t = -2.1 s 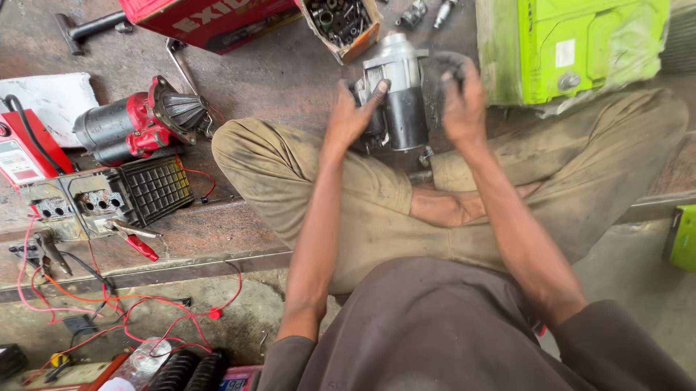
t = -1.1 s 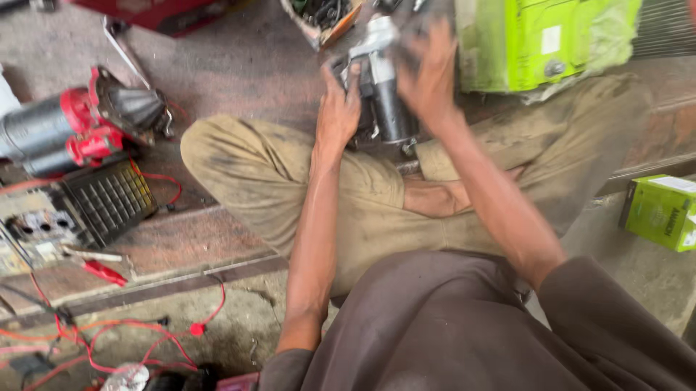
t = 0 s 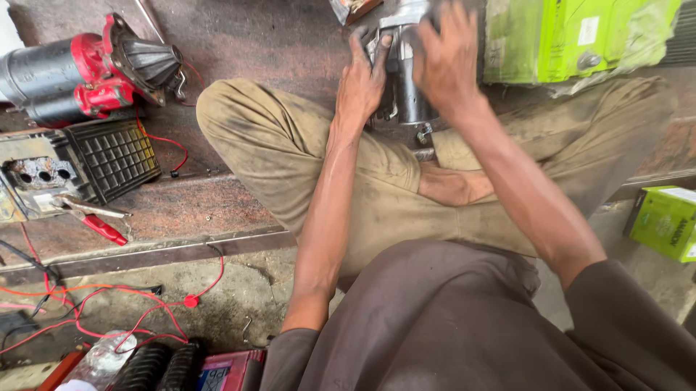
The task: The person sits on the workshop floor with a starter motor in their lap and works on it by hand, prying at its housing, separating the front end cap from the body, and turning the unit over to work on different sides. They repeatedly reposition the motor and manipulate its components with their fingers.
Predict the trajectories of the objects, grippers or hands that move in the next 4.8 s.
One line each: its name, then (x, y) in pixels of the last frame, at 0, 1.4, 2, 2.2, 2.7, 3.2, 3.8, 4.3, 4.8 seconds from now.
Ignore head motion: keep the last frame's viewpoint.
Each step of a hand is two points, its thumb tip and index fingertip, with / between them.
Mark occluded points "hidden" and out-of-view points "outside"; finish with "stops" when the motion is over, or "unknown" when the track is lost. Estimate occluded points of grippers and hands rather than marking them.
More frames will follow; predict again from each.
black and silver starter motor: (407, 63) (393, 71) (397, 66) (397, 65) (401, 66) (403, 66) (406, 62) (406, 58) (408, 57)
dark folded piece of sandpaper: (420, 30) (431, 64) (441, 65) (440, 49) (443, 22) (443, 16) (435, 7) (458, 0) (492, 40)
left hand: (385, 46)/(359, 28) (373, 47)/(354, 34) (375, 46)/(357, 32) (379, 44)/(356, 34) (382, 46)/(362, 36) (385, 45)/(359, 33) (389, 44)/(363, 32) (406, 58)/(367, 31) (409, 70)/(384, 29)
right hand: (425, 51)/(421, 40) (410, 51)/(420, 43) (419, 44)/(424, 40) (425, 34)/(435, 36) (423, 21)/(437, 31) (423, 10)/(429, 3) (413, 26)/(415, 14) (440, 7)/outside (476, 29)/(474, 25)

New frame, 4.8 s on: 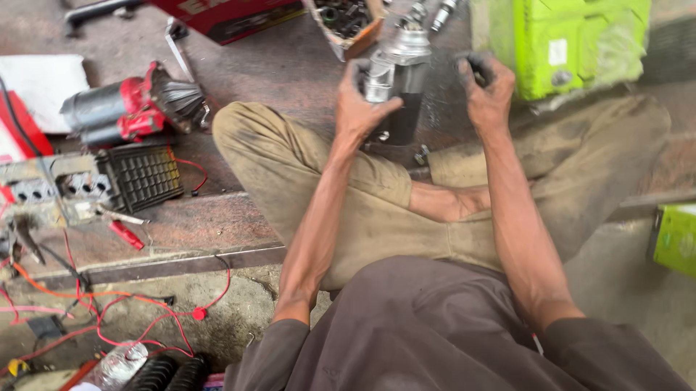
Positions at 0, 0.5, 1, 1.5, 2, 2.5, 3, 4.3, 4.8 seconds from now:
black and silver starter motor: (398, 87) (397, 74) (400, 78) (397, 80) (393, 78) (391, 89) (397, 84) (392, 67) (391, 71)
dark folded piece of sandpaper: (477, 70) (474, 91) (440, 91) (433, 67) (446, 80) (424, 72) (439, 107) (456, 80) (417, 91)
left hand: (400, 98)/(375, 65) (387, 104)/(390, 53) (381, 102)/(386, 69) (378, 98)/(387, 65) (375, 108)/(382, 64) (373, 111)/(386, 62) (379, 107)/(390, 63) (387, 91)/(380, 47) (388, 98)/(379, 50)
right hand: (460, 61)/(459, 58) (451, 90)/(459, 70) (422, 76)/(424, 70) (412, 68)/(416, 57) (426, 79)/(428, 70) (410, 66)/(421, 65) (424, 104)/(433, 103) (438, 72)/(442, 61) (407, 77)/(411, 66)

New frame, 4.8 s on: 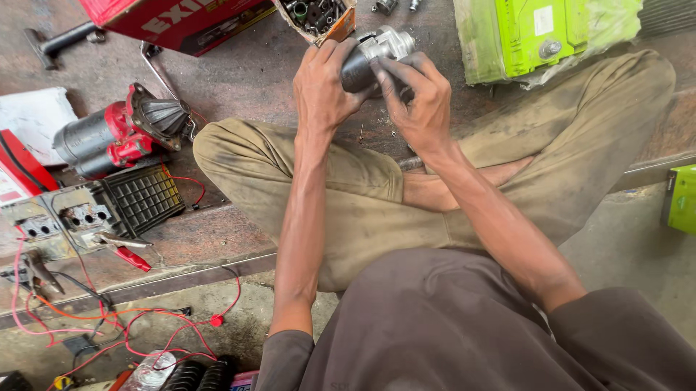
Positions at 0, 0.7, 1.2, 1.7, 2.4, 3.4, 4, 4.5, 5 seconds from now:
black and silver starter motor: (370, 61) (373, 60) (375, 67) (383, 75) (386, 74) (385, 70) (384, 74) (380, 71) (385, 64)
dark folded piece of sandpaper: (397, 80) (399, 67) (386, 35) (407, 66) (425, 68) (427, 71) (405, 63) (393, 60) (419, 88)
left hand: (370, 89)/(354, 41) (373, 91)/(362, 48) (370, 91)/(361, 48) (378, 113)/(369, 63) (380, 109)/(371, 61) (378, 111)/(370, 63) (383, 109)/(371, 63) (380, 108)/(369, 63) (374, 93)/(367, 53)
right hand: (385, 67)/(387, 55) (385, 56)/(392, 39) (383, 45)/(399, 32) (403, 68)/(399, 59) (401, 60)/(408, 54) (408, 70)/(410, 52) (389, 66)/(389, 56) (388, 64)/(392, 55) (396, 74)/(396, 67)

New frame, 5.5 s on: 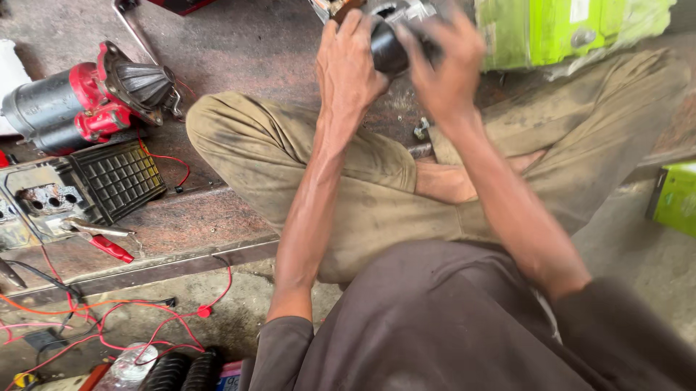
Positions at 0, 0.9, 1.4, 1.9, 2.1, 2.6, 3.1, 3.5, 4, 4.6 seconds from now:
black and silver starter motor: (391, 41) (386, 29) (384, 27) (384, 32) (385, 32) (389, 36) (393, 54) (398, 65) (393, 61) (387, 58)
dark folded piece of sandpaper: (424, 43) (416, 45) (410, 40) (430, 47) (429, 50) (461, 30) (439, 48) (453, 53) (451, 74) (438, 38)
left hand: (381, 63)/(373, 27) (383, 51)/(369, 13) (385, 49)/(369, 9) (382, 58)/(365, 13) (384, 62)/(365, 18) (382, 68)/(367, 19) (379, 93)/(380, 40) (387, 112)/(391, 54) (384, 105)/(388, 51) (377, 95)/(379, 37)
right hand: (399, 36)/(403, 23) (394, 23)/(401, 13) (395, 29)/(400, 21) (404, 36)/(410, 24) (406, 43)/(408, 33) (431, 24)/(433, 17) (419, 38)/(424, 27) (432, 56)/(446, 52) (423, 61)/(428, 54) (419, 29)/(432, 25)

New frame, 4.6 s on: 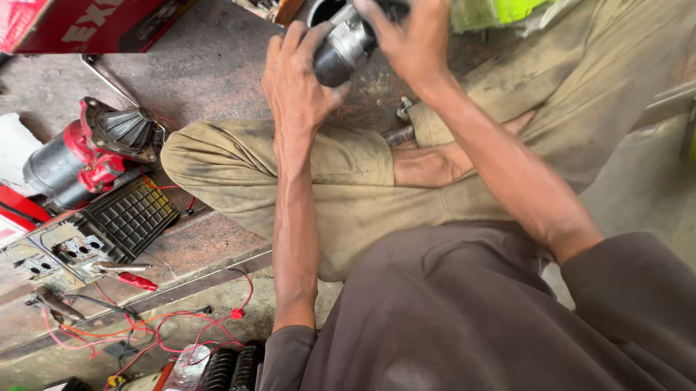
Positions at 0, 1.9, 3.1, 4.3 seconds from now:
black and silver starter motor: (344, 46) (346, 48) (341, 24) (337, 10)
dark folded piece of sandpaper: (391, 11) outside (416, 7) (372, 16)
left hand: (345, 86)/(328, 27) (330, 88)/(340, 44) (326, 70)/(331, 22) (356, 46)/outside
right hand: (368, 7)/outside (411, 11)/outside (407, 3)/outside outside

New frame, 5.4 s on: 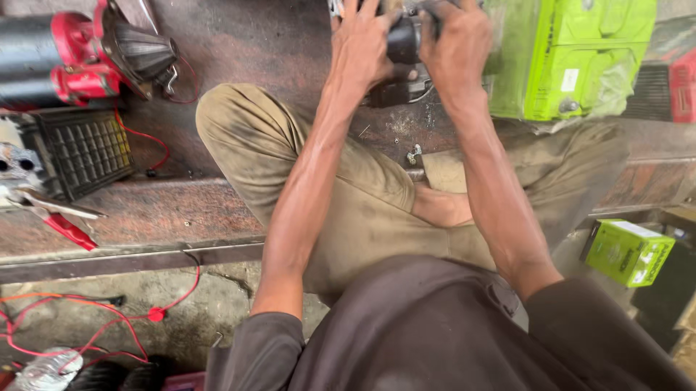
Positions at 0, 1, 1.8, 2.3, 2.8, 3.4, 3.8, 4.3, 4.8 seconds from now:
black and silver starter motor: (400, 49) (402, 53) (392, 49) (390, 49) (394, 47) (412, 66) (429, 63) (418, 57) (407, 63)
dark folded piece of sandpaper: (431, 20) (429, 37) (396, 67) (458, 105) (444, 90) (449, 97) (440, 93) (441, 83) (439, 65)
left hand: (400, 68)/(401, 11) (408, 75)/(401, 13) (369, 11)/(334, 13) outside/(361, 5) (374, 3)/outside (412, 56)/(395, 18) (440, 68)/(450, 24) (407, 86)/outside (398, 89)/(395, 45)
right hand: (428, 42)/(438, 27) (435, 47)/(433, 38) (400, 67)/(398, 59) (469, 97)/(459, 86) (459, 81)/(439, 79) (453, 93)/(446, 86) (438, 94)/(441, 78) (433, 77)/(441, 64) (425, 70)/(441, 61)

